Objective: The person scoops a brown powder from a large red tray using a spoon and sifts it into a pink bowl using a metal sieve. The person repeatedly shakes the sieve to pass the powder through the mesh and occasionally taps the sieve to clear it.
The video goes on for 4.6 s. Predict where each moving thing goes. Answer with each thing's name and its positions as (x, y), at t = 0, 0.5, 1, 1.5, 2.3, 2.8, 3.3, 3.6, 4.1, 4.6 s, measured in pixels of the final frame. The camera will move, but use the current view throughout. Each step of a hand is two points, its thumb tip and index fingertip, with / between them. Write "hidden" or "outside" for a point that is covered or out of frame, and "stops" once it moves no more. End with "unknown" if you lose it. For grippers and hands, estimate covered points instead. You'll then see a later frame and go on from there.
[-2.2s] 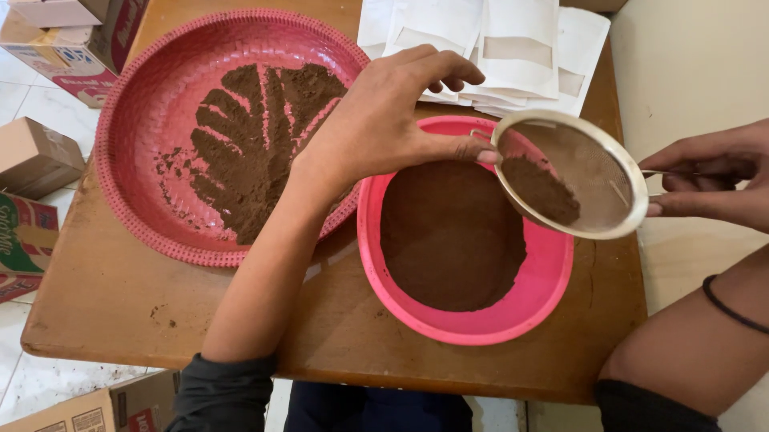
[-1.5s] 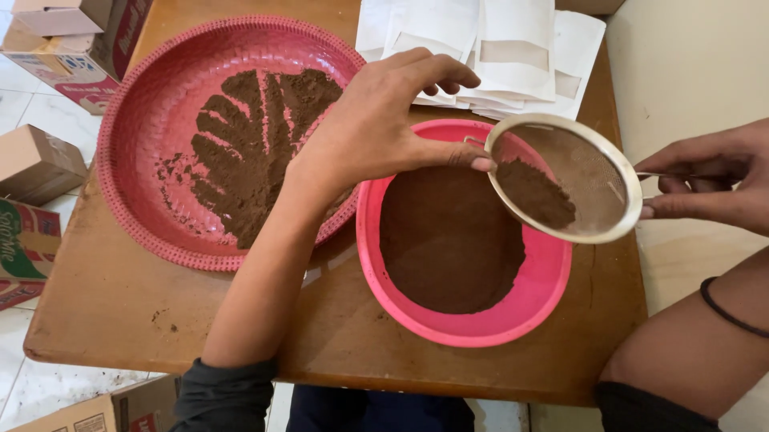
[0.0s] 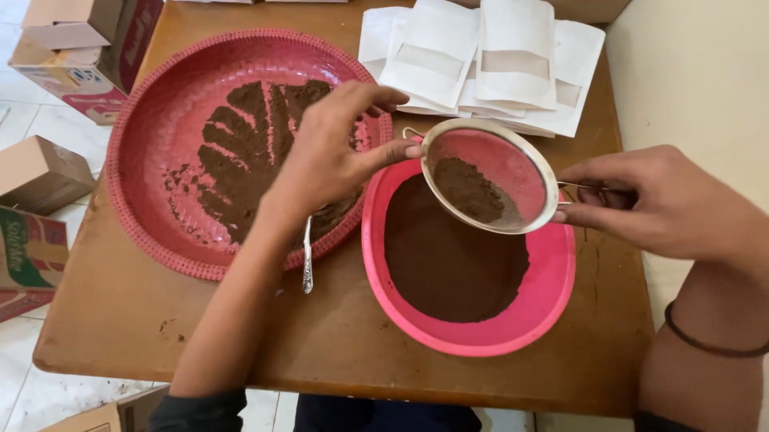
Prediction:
metal mesh sieve: (489, 175) (500, 204) (500, 188) (500, 191) (474, 195) (468, 185) (472, 187) (479, 183) (481, 198) (478, 188)
left hand: (421, 152)/(402, 101) (427, 181)/(410, 130) (418, 179)/(398, 131) (410, 188)/(386, 139) (402, 179)/(379, 136) (398, 169)/(377, 135) (398, 169)/(377, 134) (404, 184)/(381, 138) (405, 188)/(377, 133) (405, 191)/(375, 135)
right hand: (567, 217)/(551, 183) (573, 243)/(551, 213) (579, 231)/(570, 193) (575, 233)/(569, 196) (547, 241)/(539, 201) (547, 228)/(535, 182) (546, 226)/(537, 182) (552, 221)/(547, 188) (560, 227)/(539, 194) (554, 228)/(539, 186)

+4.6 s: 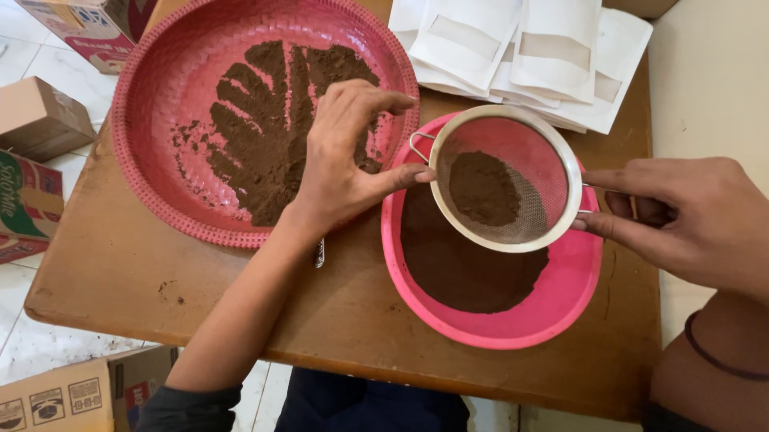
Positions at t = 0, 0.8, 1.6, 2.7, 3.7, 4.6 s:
metal mesh sieve: (506, 179) (504, 180) (530, 180) (520, 161) (488, 164) (486, 166)
left hand: (434, 173)/(408, 108) (431, 164)/(404, 102) (409, 126)/(396, 101) (398, 172)/(404, 129) (408, 148)/(416, 152) (402, 147)/(413, 148)
right hand: (583, 228)/(572, 182) (582, 227)/(572, 185) (605, 221)/(590, 172) (588, 213)/(585, 169) (560, 221)/(555, 173) (557, 221)/(556, 170)

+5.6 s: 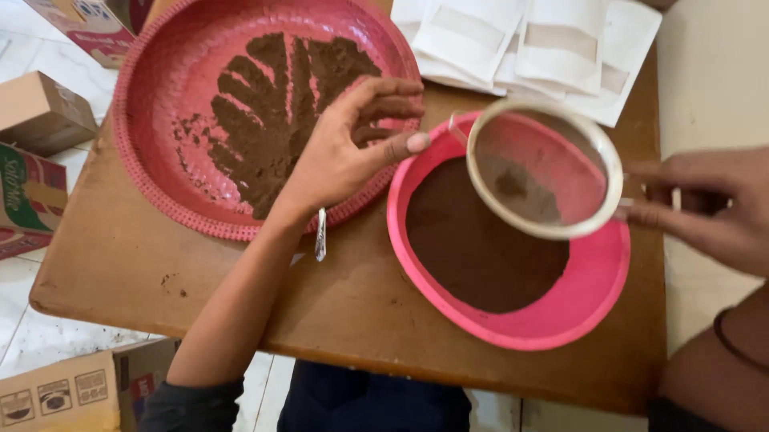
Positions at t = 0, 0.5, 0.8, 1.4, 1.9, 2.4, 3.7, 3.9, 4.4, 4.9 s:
metal mesh sieve: (544, 169) (544, 184) (541, 170) (554, 174) (627, 150) (621, 168) (303, 46) (303, 80) (282, 74) (275, 83)
pink plastic bowl: (508, 232) (508, 232) (508, 232) (519, 235) (586, 216) (592, 208) stops
left hand: (424, 141)/(419, 90) (422, 135)/(415, 86) (407, 121)/(401, 80) (401, 248)/(443, 141) (489, 255)/(485, 204) (498, 224)/(496, 169) (131, 38)/(126, 23) (154, 42)/(133, 16) (159, 41)/(129, 12) (144, 35)/(122, 15)
right hand: (621, 214)/(611, 168) (624, 220)/(612, 169) (616, 215)/(607, 167) (634, 223)/(621, 168) (699, 217)/(713, 165) (688, 234)/(701, 190) (384, 102)/(393, 98) (392, 104)/(397, 108) (338, 136)/(362, 135) (311, 152)/(337, 146)

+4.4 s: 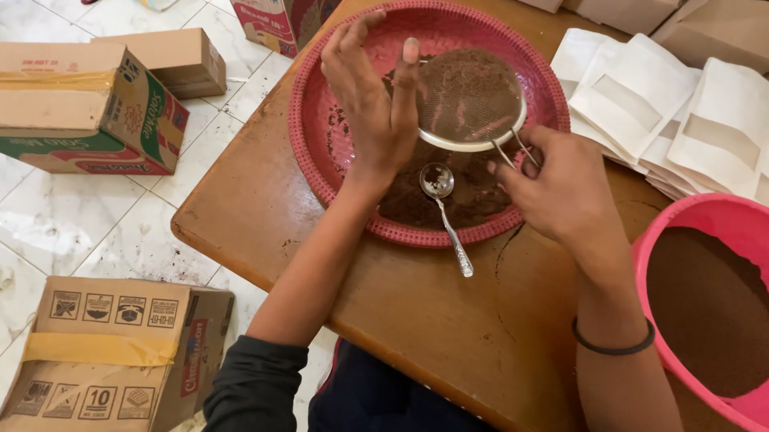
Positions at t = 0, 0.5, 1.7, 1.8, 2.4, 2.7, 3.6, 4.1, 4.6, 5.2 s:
metal mesh sieve: (466, 100) (456, 105) (453, 107) (438, 118) (451, 108) (438, 115) (453, 96) (446, 91) (478, 95) (541, 93)
left hand: (407, 50)/(382, 20) (396, 43)/(370, 20) (376, 46)/(371, 27) (380, 49)/(374, 29) (373, 42)/(377, 39) (375, 39)/(376, 42) (381, 40)/(377, 40) (385, 40)/(370, 34) (453, 129)/(444, 124) (514, 159)/(489, 103)
right hand: (494, 166)/(517, 173) (465, 173)/(486, 175) (459, 173)/(488, 176) (447, 189)/(469, 177) (460, 175)/(483, 172) (447, 190)/(464, 157) (461, 169)/(480, 162) (458, 160)/(461, 161) (489, 129)/(458, 145) (506, 128)/(483, 125)

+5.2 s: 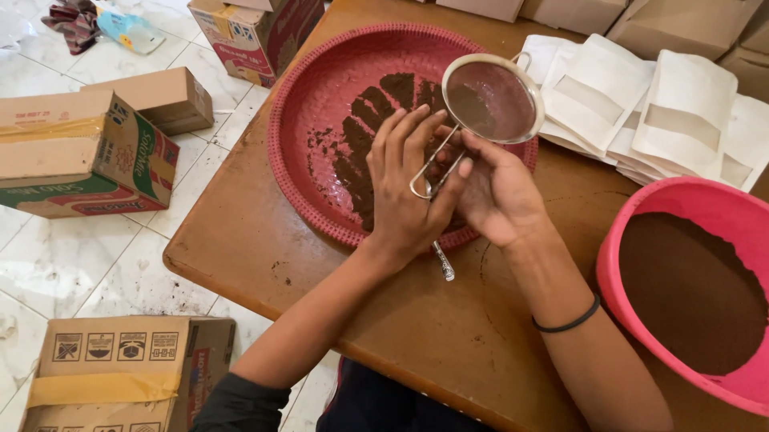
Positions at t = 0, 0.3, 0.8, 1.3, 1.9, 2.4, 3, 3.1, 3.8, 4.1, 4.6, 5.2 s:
metal mesh sieve: (491, 100) (472, 116) (369, 71) (344, 58) (350, 67) (353, 71) (349, 72) (349, 72) (341, 74) (335, 73) (331, 74) (375, 105)
metal spoon: (431, 236) (431, 236) (431, 236) (425, 223) (455, 163) (499, 120) (494, 142) (494, 152) (479, 182) (463, 187) (457, 177) (478, 152)
left hand: (470, 164)/(440, 115) (451, 157)/(436, 138) (311, 108)/(296, 88) (280, 115)/(263, 101) (274, 113)/(260, 97) (275, 112)/(259, 93) (270, 110)/(252, 93) (270, 110)/(251, 93) (253, 112)/(243, 96) (246, 112)/(235, 97) (229, 110)/(223, 94) (257, 94)/(263, 77)
right hand: (467, 134)/(447, 134) (447, 131)/(422, 134) (431, 195)/(439, 210) (432, 243)/(466, 251) (465, 159)/(470, 154) (515, 125)/(507, 115) (499, 132)/(495, 136) (502, 141)/(500, 149) (495, 148)/(489, 163) (481, 150)/(480, 165) (488, 141)/(486, 152) (528, 108)/(513, 127)

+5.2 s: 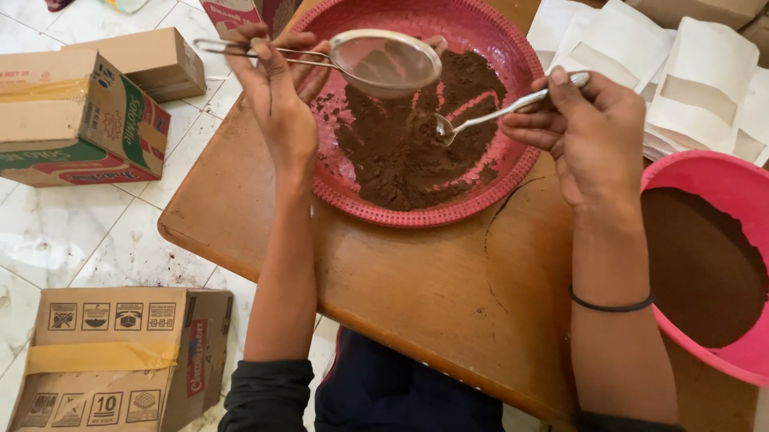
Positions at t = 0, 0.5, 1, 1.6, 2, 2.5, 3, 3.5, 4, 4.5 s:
metal mesh sieve: (386, 64) (430, 123) (400, 159) (400, 125) (396, 104) (384, 93) (373, 82) (371, 86) (368, 88) (392, 99)
metal spoon: (497, 114) (496, 113) (472, 128) (459, 119) (447, 127) (537, 101) (489, 138) (475, 170) (474, 145) (454, 97)
left hand: (259, 46)/(265, 27) (307, 45)/(322, 39) (307, 57)/(318, 65) (287, 69)/(284, 64) (280, 72)/(257, 65) (259, 70)/(235, 65) (245, 72)/(220, 73) (249, 67)/(220, 71) (239, 71)/(216, 66) (272, 77)/(253, 70)
right hand: (552, 69)/(534, 90) (553, 68)/(533, 86) (513, 86)/(506, 105) (478, 111)/(475, 102) (471, 152)/(460, 141) (556, 87)/(548, 83) (520, 124)/(514, 124) (498, 147)/(492, 154) (524, 108)/(521, 122) (484, 96)/(477, 92)

